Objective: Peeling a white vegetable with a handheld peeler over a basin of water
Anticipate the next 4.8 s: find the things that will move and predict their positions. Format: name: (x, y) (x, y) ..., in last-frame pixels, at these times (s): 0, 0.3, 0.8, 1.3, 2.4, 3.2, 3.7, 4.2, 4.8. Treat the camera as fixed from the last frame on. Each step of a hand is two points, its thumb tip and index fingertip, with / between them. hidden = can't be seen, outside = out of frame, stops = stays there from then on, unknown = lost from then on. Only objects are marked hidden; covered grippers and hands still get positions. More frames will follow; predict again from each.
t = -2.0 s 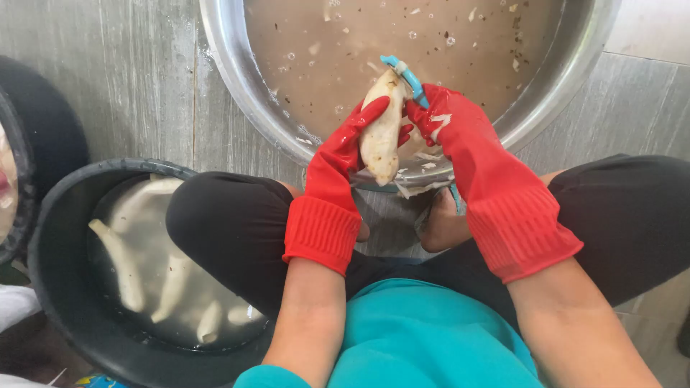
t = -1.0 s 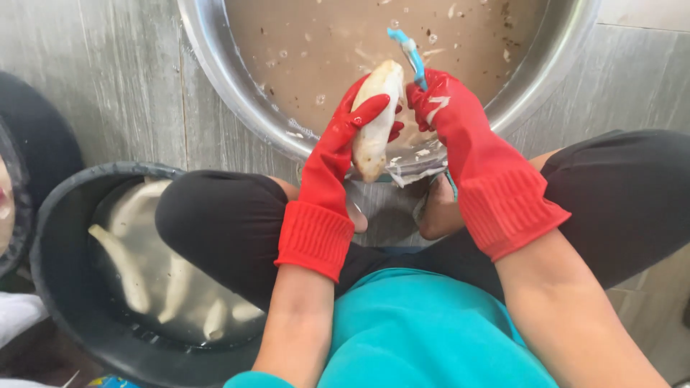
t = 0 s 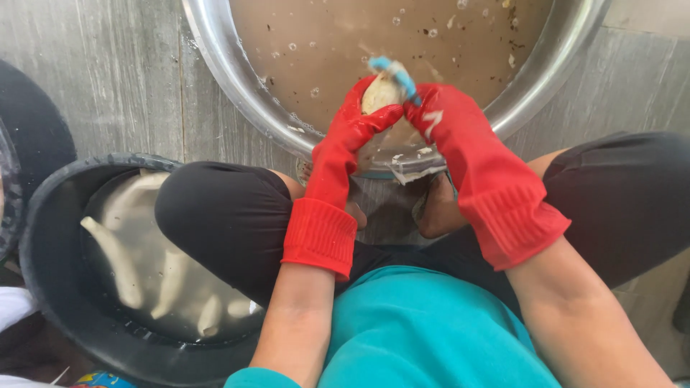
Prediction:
white root vegetable: (381, 97) (384, 95) (385, 102) (387, 101) (386, 98) (384, 102) (379, 101) (374, 103) (381, 115)
blue handheld peeler: (401, 78) (412, 68) (408, 74) (416, 73) (390, 88) (419, 61) (398, 82) (387, 92) (400, 90)
left hand: (394, 113)/(380, 81) (394, 114)/(372, 79) (397, 122)/(370, 82) (396, 125)/(368, 86) (396, 105)/(381, 95) (392, 126)/(374, 84) (406, 127)/(378, 87) (399, 125)/(380, 87) (393, 140)/(379, 97)
right hand: (407, 107)/(412, 113) (422, 100)/(422, 107) (417, 105)/(419, 116) (424, 104)/(426, 109) (407, 116)/(408, 125) (417, 102)/(418, 116) (405, 111)/(411, 118) (433, 193)/(427, 191) (407, 121)/(412, 147)

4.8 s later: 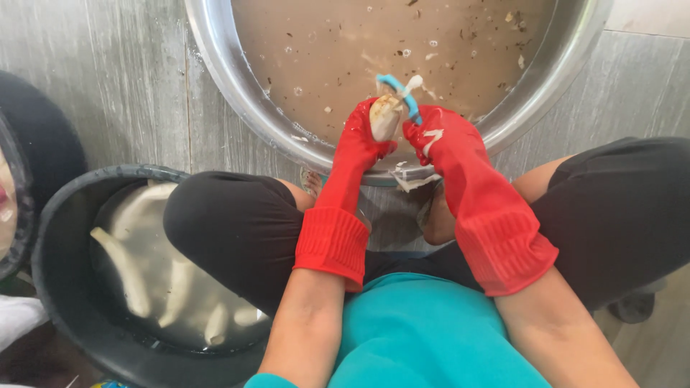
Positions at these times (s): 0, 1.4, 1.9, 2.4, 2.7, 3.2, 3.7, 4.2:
white root vegetable: (385, 119) (384, 123) (377, 115) (380, 123) (379, 126) (391, 134) (372, 124) (364, 102)
blue handheld peeler: (403, 94) (411, 103) (398, 98) (397, 105) (401, 112) (411, 95) (383, 71) (388, 113)
left hand: (397, 143)/(382, 100) (392, 145)/(382, 103) (401, 138)/(381, 98) (397, 147)/(381, 108) (395, 147)/(377, 106) (409, 141)/(402, 104) (348, 84)/(364, 70) (329, 83)/(359, 76)
right hand: (411, 125)/(416, 150) (415, 133)/(415, 148) (408, 129)/(410, 136) (409, 129)/(413, 145) (406, 123)/(408, 146) (402, 97)/(389, 97) (356, 105)/(359, 67) (401, 153)/(412, 139)

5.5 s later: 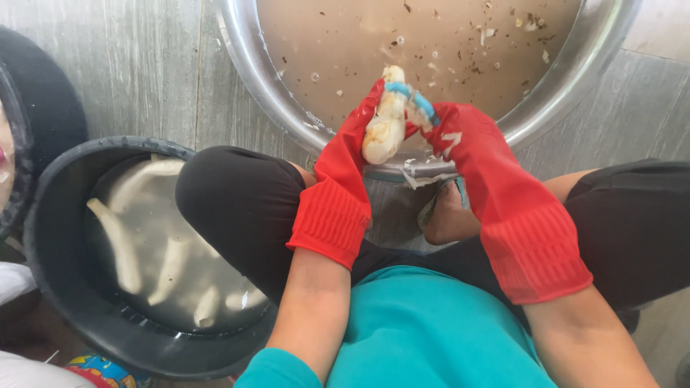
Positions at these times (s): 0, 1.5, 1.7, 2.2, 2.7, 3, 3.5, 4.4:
white root vegetable: (387, 116) (400, 122) (393, 120) (399, 121) (402, 125) (392, 104) (392, 104) (388, 88)
blue handheld peeler: (415, 99) (443, 67) (415, 96) (446, 64) (440, 65) (432, 70) (413, 89) (407, 101)
left hand: (376, 92)/(391, 90) (404, 123)/(411, 95) (390, 85)/(409, 97) (388, 102)/(408, 90) (395, 106)/(414, 90) (378, 77)/(413, 79) (373, 66)/(407, 68) (366, 60)/(400, 60)
right hand: (422, 132)/(420, 128) (439, 106)/(446, 113) (422, 117)/(433, 130) (432, 102)/(433, 116) (435, 100)/(434, 94) (427, 100)/(432, 105) (416, 115)/(415, 117) (419, 129)/(424, 129)

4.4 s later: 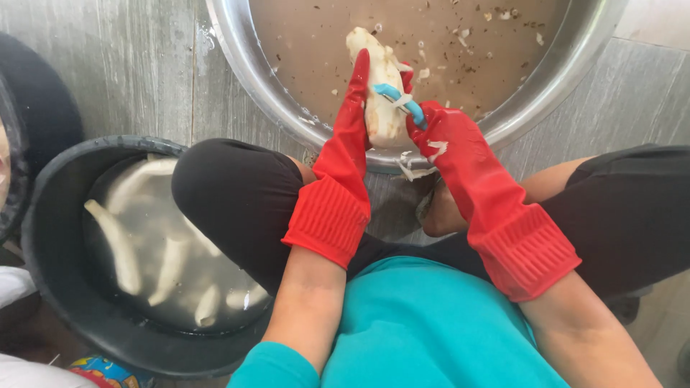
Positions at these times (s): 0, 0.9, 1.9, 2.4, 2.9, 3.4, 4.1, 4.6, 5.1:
white root vegetable: (382, 87) (406, 116) (393, 105) (376, 96) (379, 95) (389, 101) (391, 99) (399, 99) (379, 88)
blue handheld peeler: (401, 100) (432, 73) (449, 85) (395, 126) (416, 97) (418, 95) (423, 91) (434, 85) (396, 122)
left hand: (359, 60)/(394, 59) (388, 71)/(405, 81) (370, 77)/(405, 81) (343, 77)/(380, 70) (365, 76)/(372, 73) (363, 74)/(381, 78) (360, 68)/(396, 75) (368, 70)/(394, 68) (354, 67)/(381, 64)
right hand: (414, 128)/(419, 128) (419, 108)/(427, 111) (427, 109)/(427, 123) (405, 137)/(416, 139) (417, 124)/(427, 132) (407, 133)/(418, 133) (418, 116)/(420, 123) (431, 107)/(428, 113) (410, 132)/(409, 133)

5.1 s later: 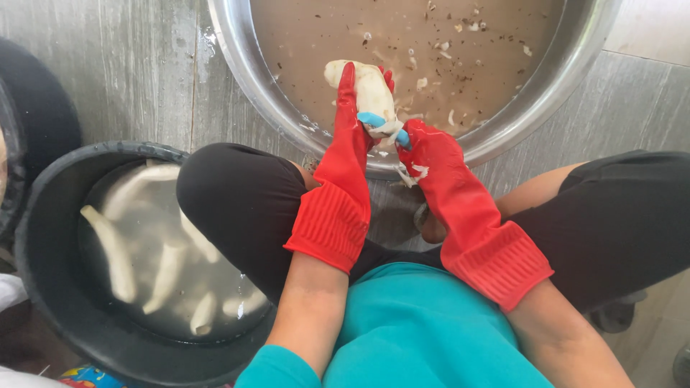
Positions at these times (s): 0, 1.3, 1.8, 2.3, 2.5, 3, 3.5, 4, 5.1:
white root vegetable: (369, 95) (390, 101) (387, 103) (377, 98) (380, 101) (395, 106) (384, 92) (405, 131) (399, 115)
blue handheld peeler: (386, 126) (421, 80) (420, 77) (398, 93) (409, 82) (427, 51) (402, 73) (430, 80) (415, 105)
left hand: (344, 74)/(371, 71) (354, 70)/(384, 73) (354, 66)/(389, 74) (362, 64)/(393, 79) (367, 80)/(389, 79) (362, 119)/(388, 71) (379, 59)/(407, 70) (411, 126)/(414, 104) (418, 114)/(403, 86)
right hand: (399, 136)/(399, 137) (418, 111)/(418, 109) (405, 141)/(412, 117) (402, 153)/(407, 119) (418, 122)/(410, 114) (435, 106)/(420, 90) (416, 96)/(423, 95) (428, 116)/(431, 128) (426, 126)/(433, 130)

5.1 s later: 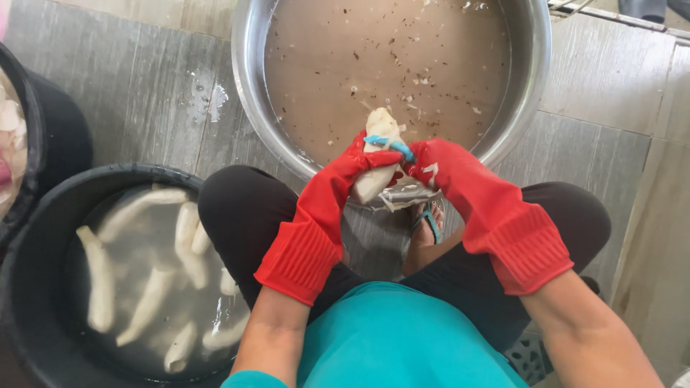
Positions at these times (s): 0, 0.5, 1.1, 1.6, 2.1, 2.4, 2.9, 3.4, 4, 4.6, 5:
white root vegetable: (378, 154) (381, 163) (380, 163) (374, 155) (373, 137) (370, 136) (369, 134) (369, 130) (381, 142) (382, 149) (391, 157)
blue handheld peeler: (392, 145) (398, 130) (400, 136) (392, 154) (408, 132) (401, 142) (394, 136) (405, 141) (404, 121) (402, 138) (419, 109)
left hand: (395, 153)/(382, 131) (394, 163)/(382, 140) (393, 163)/(379, 139) (392, 153)/(375, 130) (371, 115)/(367, 111) (358, 118)/(353, 118) (360, 115)/(342, 107) (365, 105)/(351, 96) (373, 110)/(369, 113) (392, 145)/(382, 126) (400, 161)/(390, 133)
right hand: (402, 162)/(408, 167) (403, 155)/(412, 153) (407, 161)/(414, 163) (405, 174)/(408, 177) (412, 152)/(424, 152) (407, 157)/(418, 168) (399, 165)/(406, 160) (412, 156)/(426, 174) (403, 144)/(408, 158) (414, 151)/(421, 148) (423, 135)/(431, 136)

